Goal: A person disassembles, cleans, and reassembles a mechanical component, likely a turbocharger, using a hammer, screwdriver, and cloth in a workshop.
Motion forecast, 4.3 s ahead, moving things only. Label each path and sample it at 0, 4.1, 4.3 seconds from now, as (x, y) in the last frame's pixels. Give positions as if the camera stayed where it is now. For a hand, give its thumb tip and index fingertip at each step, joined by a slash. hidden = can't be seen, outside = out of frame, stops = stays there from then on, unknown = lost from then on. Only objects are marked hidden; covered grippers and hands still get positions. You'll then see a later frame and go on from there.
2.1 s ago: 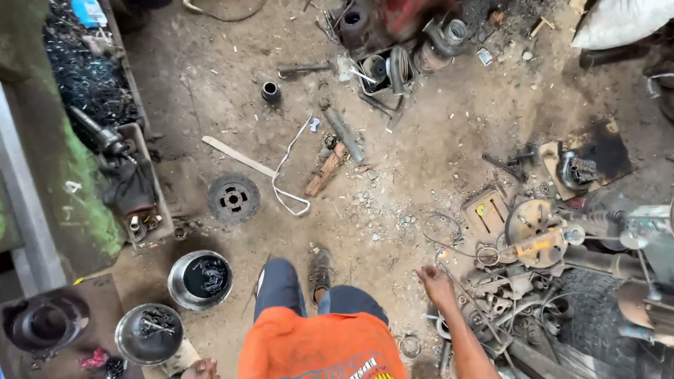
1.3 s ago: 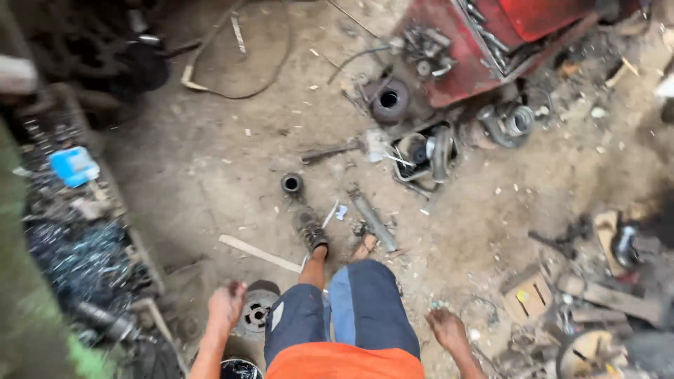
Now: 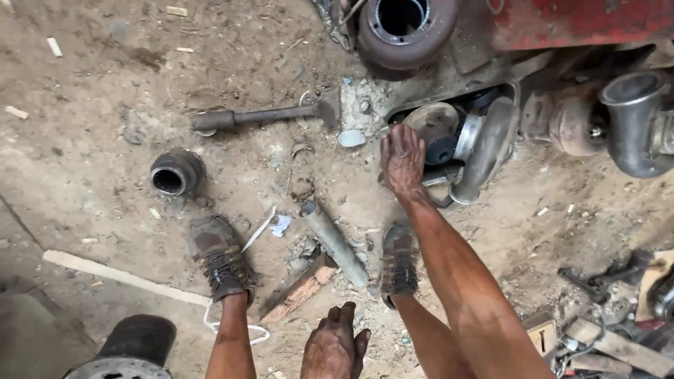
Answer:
right hand: (383, 137)/(389, 132) outside outside

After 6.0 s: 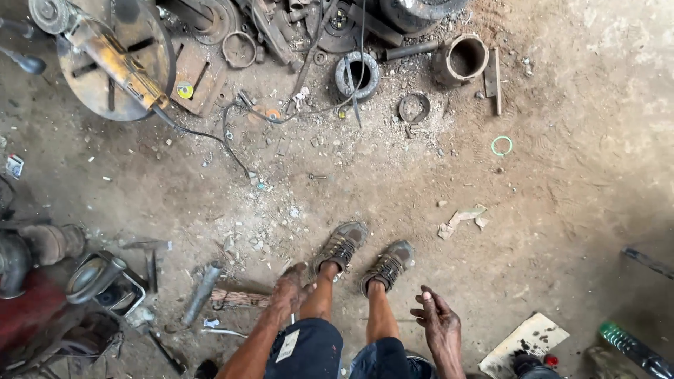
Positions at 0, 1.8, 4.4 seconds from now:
left hand: (313, 286)/(301, 276) (254, 339)/(259, 344) (110, 166)/(122, 165)
right hand: (427, 299)/(423, 291) (357, 298)/(361, 293) (252, 245)/(247, 230)

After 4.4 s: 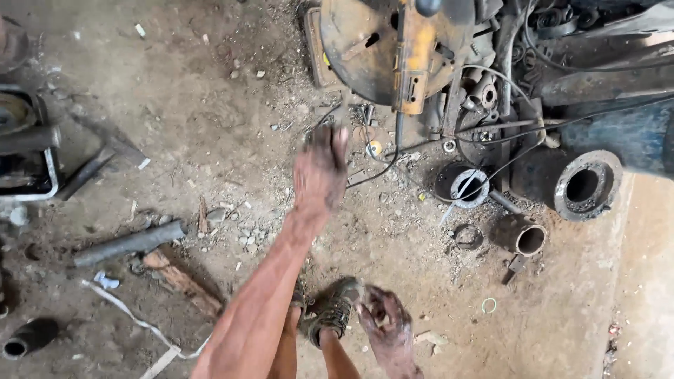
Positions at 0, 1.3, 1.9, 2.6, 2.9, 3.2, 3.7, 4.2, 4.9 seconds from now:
thin metal screwdriver punch: (345, 111) (366, 267) (368, 344) (374, 357) (370, 363) (292, 318) hidden hidden outside
left hand: (341, 134)/(338, 134) (366, 290)/(352, 252) (341, 346)/(358, 329) (359, 357)/(341, 327) outside/(353, 345) (292, 345)/(286, 319) unknown
right hand: (361, 303)/(369, 286) (409, 315)/(409, 297) (394, 351)/(396, 346) (386, 346)/(389, 340) (389, 358)/(388, 356) outside outside outside outside

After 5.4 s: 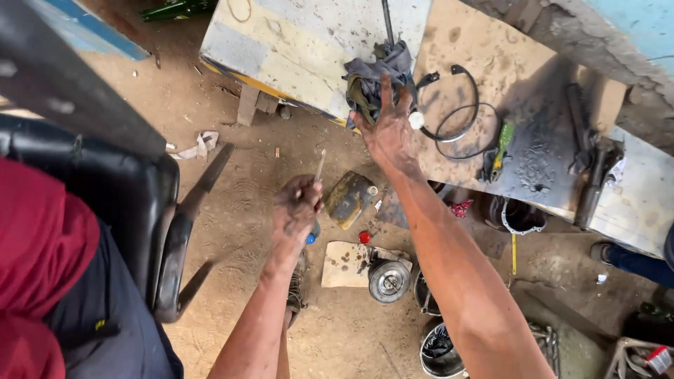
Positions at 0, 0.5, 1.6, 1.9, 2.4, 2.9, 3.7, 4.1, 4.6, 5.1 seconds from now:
thin metal screwdriver punch: (318, 172) hidden hidden (368, 85) (374, 72) (371, 79) hidden hidden hidden hidden
dark grey cloth rag: (377, 80) (375, 68) (360, 75) (349, 80) (350, 80) (347, 71) (348, 65) (366, 84) (340, 118) (339, 119)
left hand: (320, 184)/(322, 182) (383, 85)/(385, 84) (364, 75)/(352, 86) (363, 83)/(365, 93) (378, 67)/(380, 83) (365, 81)/(365, 94) (381, 78)/(371, 88) (376, 51)/(374, 64) (376, 38)/(388, 56) (375, 18)/(373, 21)
right hand: (352, 115)/(388, 74) (383, 70)/(392, 51) (369, 71)/(365, 73) (384, 63)/(381, 72) (389, 61)/(377, 80) (382, 60)/(379, 67) (393, 47)/(378, 53) (420, 36)/(401, 54) (412, 34)/(392, 44) unknown

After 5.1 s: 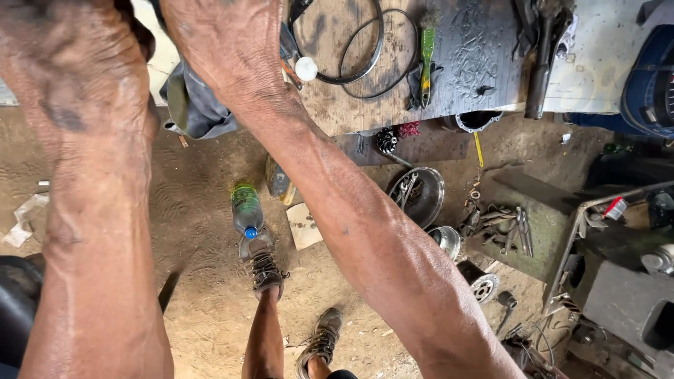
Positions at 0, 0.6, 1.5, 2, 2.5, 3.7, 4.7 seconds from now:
thin metal screwdriver punch: hidden hidden (435, 263) (425, 258) (416, 253) (375, 235) (359, 236)
metal-handled hammer: (540, 58) (540, 58) (540, 58) (540, 58) (506, 32) (320, 271) (354, 264)
left hand: outside (212, 174)/(220, 178) (530, 102)/(515, 108) (543, 60)/(524, 62) (519, 28)/(513, 21) (328, 274)/(318, 278) (355, 273)/(344, 262)

